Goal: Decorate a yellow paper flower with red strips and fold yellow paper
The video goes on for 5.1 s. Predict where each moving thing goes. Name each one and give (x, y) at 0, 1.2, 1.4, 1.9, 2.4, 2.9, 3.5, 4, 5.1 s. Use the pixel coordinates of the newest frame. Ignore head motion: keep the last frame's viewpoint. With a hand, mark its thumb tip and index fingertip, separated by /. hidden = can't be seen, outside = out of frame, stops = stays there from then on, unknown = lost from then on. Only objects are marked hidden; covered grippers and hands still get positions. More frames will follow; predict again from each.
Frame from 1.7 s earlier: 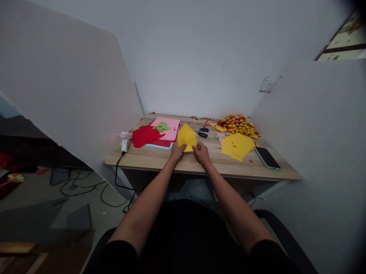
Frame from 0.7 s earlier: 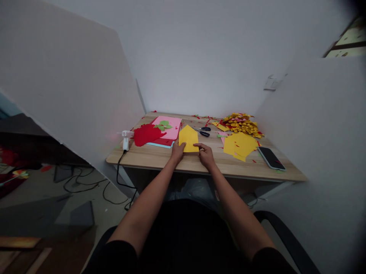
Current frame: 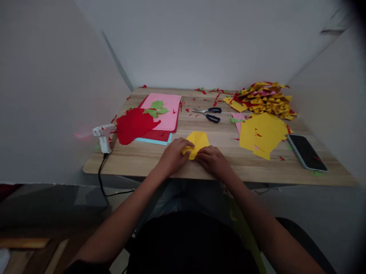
folded yellow paper: (197, 144) (195, 142) (195, 142) (196, 142) (197, 162) (195, 161) (195, 163) stops
left hand: (185, 150)/(190, 144) (184, 161)/(190, 155) (184, 162)/(191, 155) (190, 147)/(189, 145) (187, 155)/(190, 151) (188, 156)/(190, 150) (188, 156)/(190, 149) (188, 157)/(192, 149) (189, 159)/(191, 150)
right hand: (196, 159)/(195, 159) (195, 151)/(199, 152) (196, 151)/(198, 152) (200, 144)/(204, 142) (200, 150)/(203, 150) (198, 150)/(195, 149) (200, 153)/(195, 153) (200, 157)/(194, 153) (200, 159)/(194, 155)

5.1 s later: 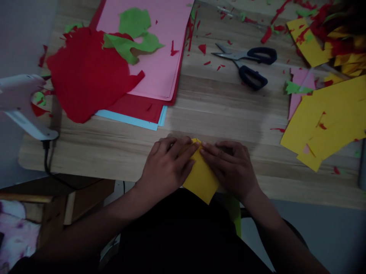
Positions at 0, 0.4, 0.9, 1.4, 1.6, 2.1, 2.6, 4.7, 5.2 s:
folded yellow paper: (201, 172) (201, 173) (202, 173) (200, 173) (200, 173) (203, 172) (216, 147) hidden (213, 144)
left hand: (192, 160)/(197, 144) (191, 159)/(199, 142) (191, 161)/(195, 145) (191, 162)/(197, 150) (191, 163)/(199, 150) (186, 165)/(201, 154) (193, 169)/(200, 162) unknown
right hand: (209, 159)/(200, 152) (209, 159)/(199, 152) (208, 161)/(199, 153) (208, 159)/(199, 154) (208, 160)/(199, 153) (227, 170)/(221, 156) (206, 187)/(200, 175) unknown

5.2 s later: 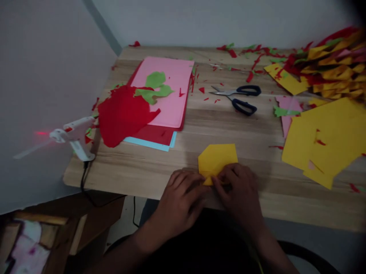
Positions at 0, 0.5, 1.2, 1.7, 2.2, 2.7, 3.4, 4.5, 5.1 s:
folded yellow paper: (217, 161) (217, 160) (216, 160) (216, 160) (216, 161) (218, 169) (217, 198) (218, 153) (213, 143)
left hand: (207, 197)/(211, 189) (203, 200)/(210, 183) (197, 199)/(207, 184) (195, 196)/(205, 183) (192, 193)/(206, 182) (193, 194)/(205, 182) (201, 201)/(198, 199) (213, 153)/(209, 146) (198, 148)/(202, 145)
right hand: (215, 175)/(219, 180) (216, 175)/(220, 178) (216, 174)/(220, 178) (216, 174)/(220, 177) (229, 201)/(230, 179) unknown

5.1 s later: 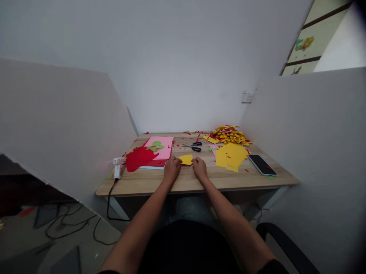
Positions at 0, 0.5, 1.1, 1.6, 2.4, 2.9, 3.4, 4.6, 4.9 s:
left hand: (179, 163)/(181, 163) (176, 158)/(176, 160) (181, 163)/(177, 156) (181, 163)/(179, 160) (176, 159)/(174, 157) (180, 160)/(178, 156) unknown
right hand: (193, 158)/(191, 162) (185, 161)/(186, 167) (191, 159)/(191, 159) (189, 162)/(190, 157) (189, 161)/(191, 162) (181, 170)/(181, 161) (181, 167)/(181, 163) (184, 165)/(184, 166) (187, 163)/(187, 164)

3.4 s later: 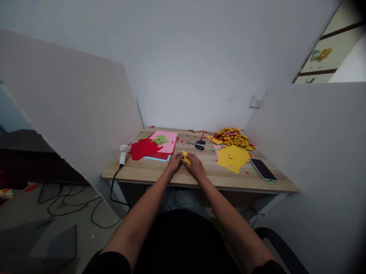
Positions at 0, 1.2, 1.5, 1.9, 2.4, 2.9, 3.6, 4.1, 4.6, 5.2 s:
right hand: (184, 162)/(184, 157) (187, 160)/(186, 160) (189, 158)/(190, 160) (189, 159)/(190, 159) (187, 159)/(188, 162) (188, 160)/(188, 162) (187, 160)/(189, 164) stops

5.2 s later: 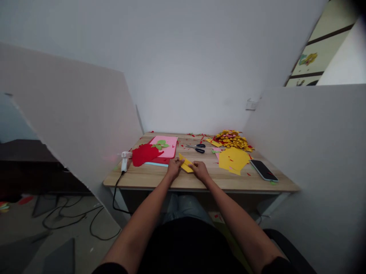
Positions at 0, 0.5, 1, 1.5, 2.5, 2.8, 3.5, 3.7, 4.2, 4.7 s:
folded yellow paper: (186, 165) (185, 164) (189, 169) (187, 163) (186, 170) (187, 171) (189, 170) (189, 170) (191, 171) (192, 171)
left hand: (182, 157)/(183, 160) (183, 157)/(183, 159) (187, 159)/(185, 164) (186, 158)/(183, 157) (181, 178)/(185, 170) (182, 179)/(185, 171) (184, 177)/(187, 170) (184, 177)/(188, 170) (185, 178)/(189, 171) (186, 178)/(191, 172)
right hand: (189, 163)/(190, 168) (189, 163)/(192, 169) (188, 164)/(190, 168) (190, 165)/(189, 161) (189, 168)/(190, 170) (188, 169)/(191, 170) (190, 166)/(192, 168) (190, 166)/(192, 168) (195, 167)/(197, 169) (195, 167)/(197, 169)

